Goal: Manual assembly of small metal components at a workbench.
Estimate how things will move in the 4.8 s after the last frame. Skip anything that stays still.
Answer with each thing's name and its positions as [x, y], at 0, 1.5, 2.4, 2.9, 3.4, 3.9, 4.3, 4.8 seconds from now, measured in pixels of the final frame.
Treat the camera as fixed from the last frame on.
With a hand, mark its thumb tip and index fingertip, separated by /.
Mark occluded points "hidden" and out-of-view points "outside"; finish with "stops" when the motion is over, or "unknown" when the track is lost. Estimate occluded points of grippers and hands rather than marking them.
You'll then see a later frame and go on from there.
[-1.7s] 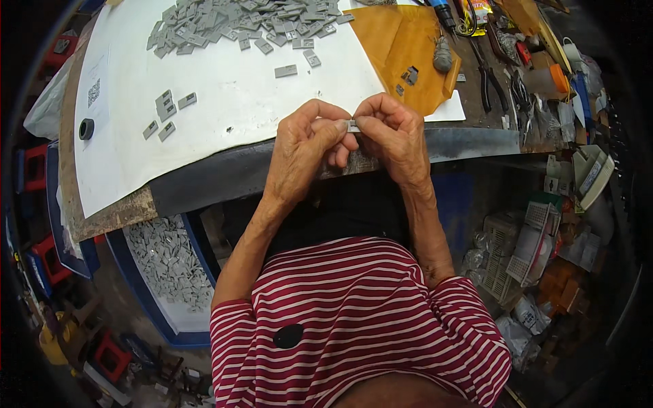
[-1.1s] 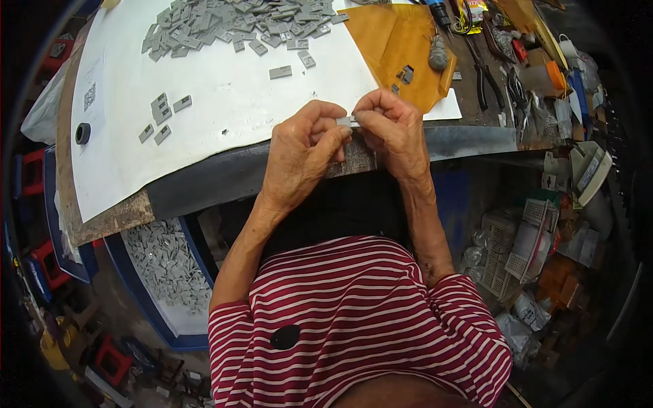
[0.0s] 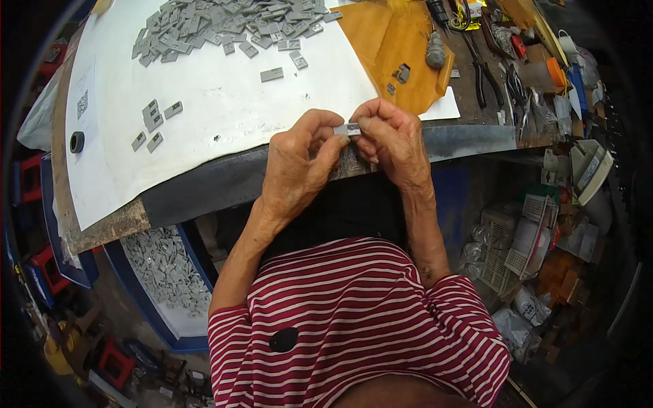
left hand: [342, 140]/[341, 127] [336, 139]/[332, 123] [345, 151]/[339, 133] [347, 152]/[338, 136] [349, 151]/[339, 139] [350, 152]/[341, 137] [356, 151]/[343, 141] [344, 148]/[336, 140]

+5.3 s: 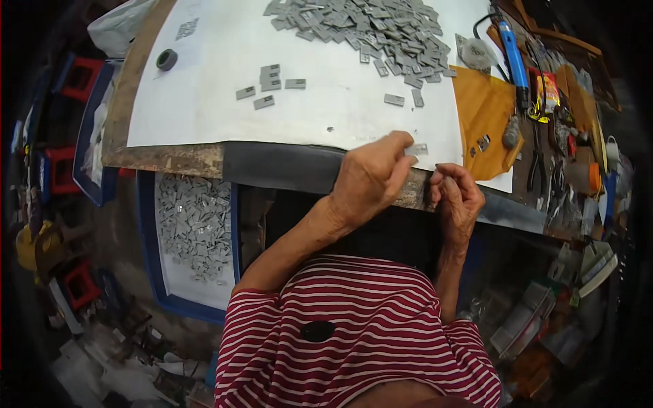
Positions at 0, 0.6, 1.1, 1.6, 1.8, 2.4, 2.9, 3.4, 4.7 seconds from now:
gray rectangular slotted plate: [416, 150] [289, 104] [286, 104] stops
gray rectangular slotted plate: [394, 99] [394, 99] [394, 99] [393, 103] [395, 107] [403, 124] [412, 133] [414, 141] [432, 159]
tiny metal clip: hidden hidden hidden hidden hidden hidden hidden [480, 158] [445, 159]
left hand: [408, 160]/[407, 143] [286, 109]/[279, 102] [336, 104]/[339, 90] [388, 105]/[390, 99] [388, 109]/[392, 103] [392, 126]/[408, 115] [404, 135]/[416, 125] [405, 143]/[419, 132] [425, 159]/[433, 150]
right hand: [447, 179]/[440, 166] [440, 180]/[437, 166] [440, 181]/[436, 166] [478, 172]/[475, 164] [483, 161]/[482, 156] [475, 152]/[479, 150] [475, 152]/[480, 151] [482, 157]/[482, 159] [451, 158]/[448, 157]

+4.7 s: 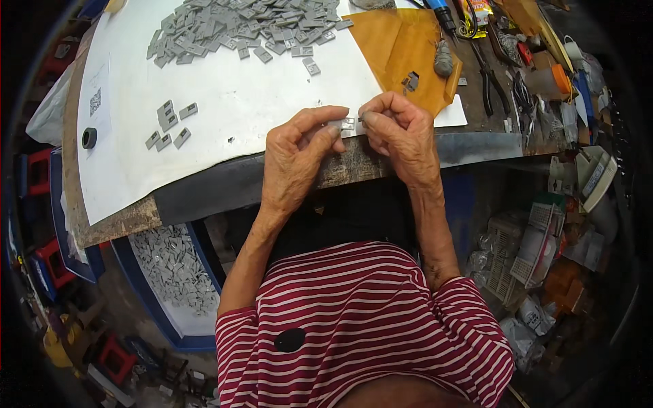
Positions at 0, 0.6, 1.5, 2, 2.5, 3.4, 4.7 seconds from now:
gray rectangular slotted plate: [345, 125] [346, 128] [343, 132] [341, 131] [339, 131] [327, 128] [196, 129]
tiny metal clip: [361, 119] [353, 127] [350, 129] [347, 130] [342, 129] [334, 127] hidden
left hand: [336, 129]/[344, 115] [341, 135]/[343, 117] [341, 138]/[342, 123] [339, 136]/[338, 120] [339, 136]/[339, 121] [321, 139]/[320, 123] [192, 136]/[187, 126]
right hand: [366, 116]/[365, 115] [359, 124]/[361, 122] [354, 126]/[354, 127] [356, 125]/[352, 123] [354, 126]/[352, 127] [345, 115]/[337, 119] [434, 99]/[428, 99]

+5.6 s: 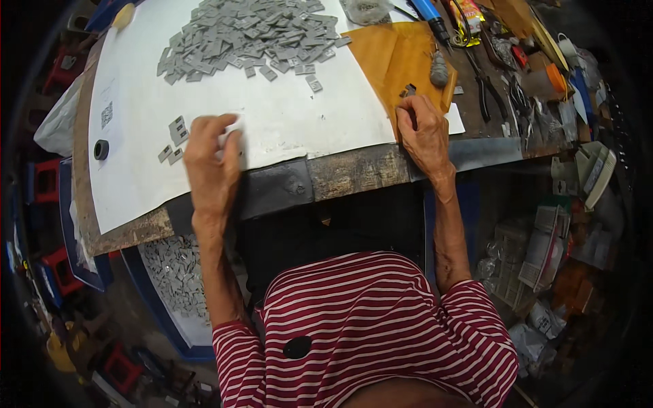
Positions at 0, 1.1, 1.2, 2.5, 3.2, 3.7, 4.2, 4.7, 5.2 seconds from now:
gray rectangular slotted plate: [314, 84] [308, 93] [311, 93] [365, 122] [363, 135] [361, 144] [364, 131] [364, 133] [359, 136]
tiny metal clip: hidden [405, 106] [407, 106] [389, 122] [373, 127] hidden hidden hidden hidden
left hand: [233, 132]/[234, 119] [298, 95]/[304, 87] [298, 96]/[304, 88] [365, 131]/[373, 117] [370, 130]/[369, 128] [364, 131]/[371, 123] [357, 126]/[362, 114] [358, 130]/[366, 120] [353, 137]/[363, 126]
right hand: [402, 108]/[405, 106] [410, 105]/[409, 112] [412, 105]/[409, 112] [396, 119]/[394, 121] [380, 128]/[375, 128] [396, 117]/[392, 119] [382, 130]/[378, 128] [372, 137]/[367, 135] [376, 135]/[371, 132]

